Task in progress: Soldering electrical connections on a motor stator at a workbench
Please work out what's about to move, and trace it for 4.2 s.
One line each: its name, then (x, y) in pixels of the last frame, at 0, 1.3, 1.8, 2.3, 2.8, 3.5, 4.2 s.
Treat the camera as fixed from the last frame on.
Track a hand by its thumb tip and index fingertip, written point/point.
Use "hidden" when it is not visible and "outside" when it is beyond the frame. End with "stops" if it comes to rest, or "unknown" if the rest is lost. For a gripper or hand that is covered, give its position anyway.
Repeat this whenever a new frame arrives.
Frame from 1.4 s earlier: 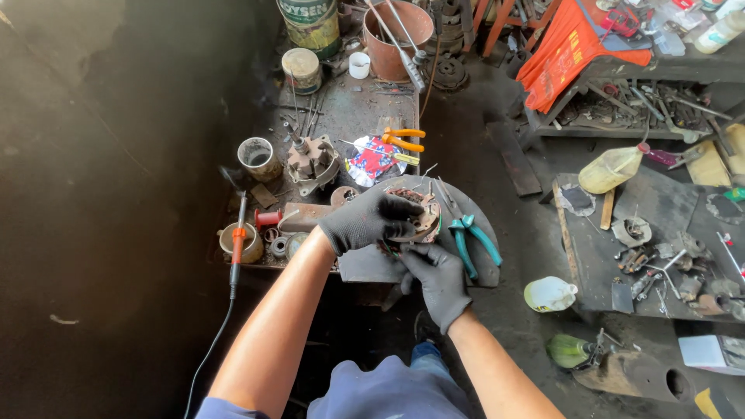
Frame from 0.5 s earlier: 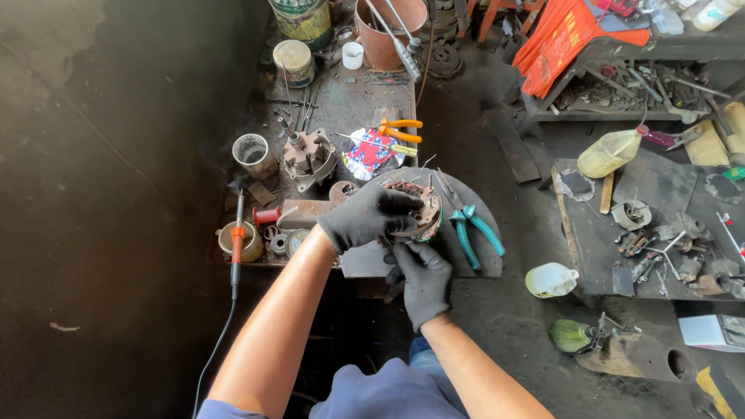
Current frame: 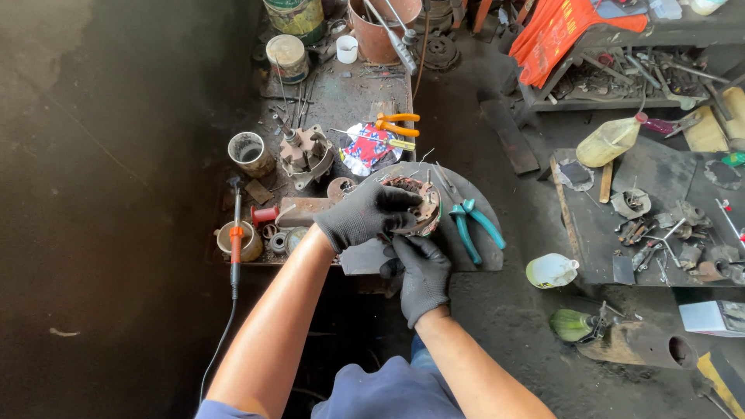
left hand: (415, 224)/(423, 205) (415, 222)/(417, 211) (414, 224)/(420, 209) (415, 224)/(422, 210) (416, 224)/(419, 216) (398, 229)/(394, 209) (393, 233)/(397, 209)
right hand: (393, 238)/(395, 241) (396, 240)/(407, 239) (397, 242)/(410, 237) (402, 241)/(410, 242) (415, 236)/(413, 238) (414, 236)/(414, 238) (413, 237)/(416, 244)

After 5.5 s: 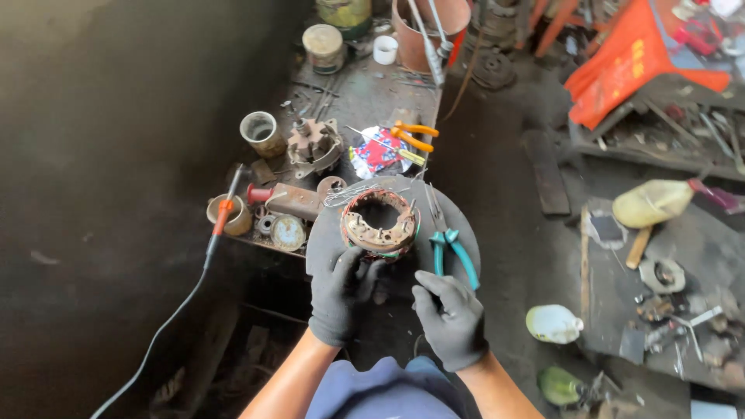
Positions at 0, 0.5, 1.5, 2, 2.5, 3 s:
left hand: (377, 261)/(362, 247) (376, 256)/(364, 251) (385, 260)/(365, 250) (379, 255)/(366, 254) (377, 268)/(356, 258) (319, 348)/(316, 346)
right hand: (421, 287)/(421, 277) (469, 287)/(466, 280) (480, 254)/(474, 247) (476, 247)/(469, 240) (434, 236)/(430, 225) (449, 282)/(450, 271)

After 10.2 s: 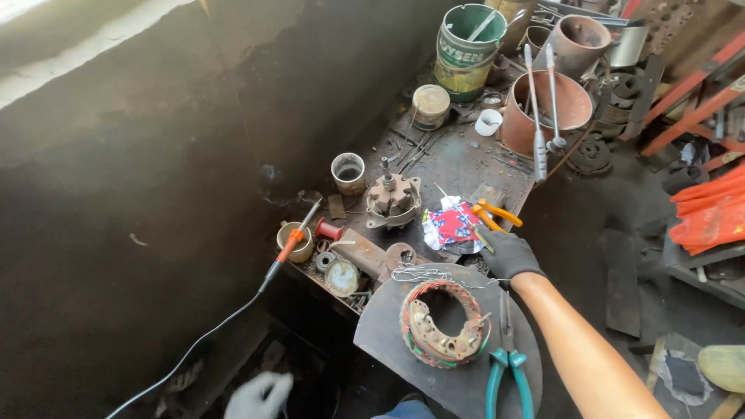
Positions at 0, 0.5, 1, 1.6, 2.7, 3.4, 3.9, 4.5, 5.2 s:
orange-handled soldering iron: (294, 237) (297, 233) (269, 278) (247, 352) (351, 391) (354, 402) (358, 402) (362, 409) (363, 407)
bundle of silver solder wire: (419, 275) (419, 275) (419, 275) hidden outside outside outside outside outside
left hand: (289, 379)/(289, 388) (294, 243)/(286, 242) (267, 296)/(263, 288) (243, 367)/(253, 340) (339, 408)/(354, 381) (347, 408)/outside (344, 403)/outside outside/(355, 414) outside/(358, 400)
right hand: (480, 249)/(478, 227) (616, 274)/(629, 252) (423, 268)/(420, 242) (415, 229)/(425, 233) outside outside outside outside outside

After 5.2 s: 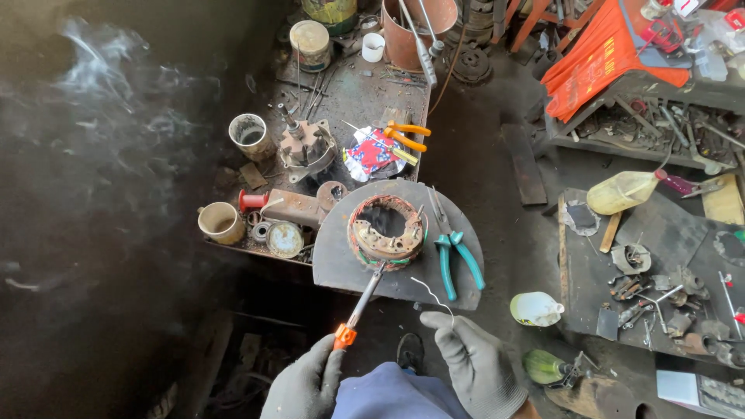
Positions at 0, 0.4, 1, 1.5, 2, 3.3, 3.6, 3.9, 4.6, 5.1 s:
bundle of silver solder wire: (448, 317) (437, 305) (411, 282) (408, 280) (400, 286) (398, 273) (396, 269) (446, 289) (409, 296) (403, 289)
left hand: (340, 354)/(341, 334) (342, 354)/(341, 332) (343, 355)/(349, 336) (342, 356)/(347, 337) (342, 356)/(341, 331) (344, 356)/(353, 342) (345, 356)/(344, 331) (345, 356)/(354, 342) (344, 354)/(350, 341) (344, 354)/(357, 347)
right hand: (442, 330)/(424, 320) (443, 328)/(428, 308) (416, 291)/(410, 279) (413, 289)/(408, 275) (405, 295)/(401, 282) (406, 296)/(400, 272) (405, 285)/(399, 270) (397, 287)/(389, 270) (400, 276)/(395, 272) (402, 275)/(394, 277)

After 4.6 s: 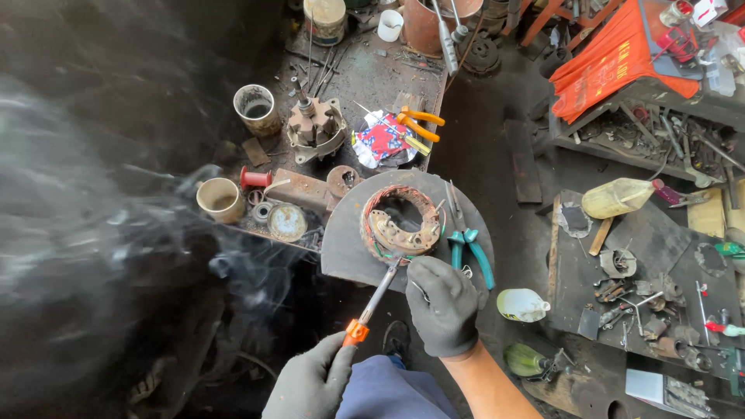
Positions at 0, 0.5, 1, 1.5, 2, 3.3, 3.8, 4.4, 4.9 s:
bundle of silver solder wire: (424, 293) (419, 286) (418, 287) (418, 287) (419, 289) (434, 289) stops

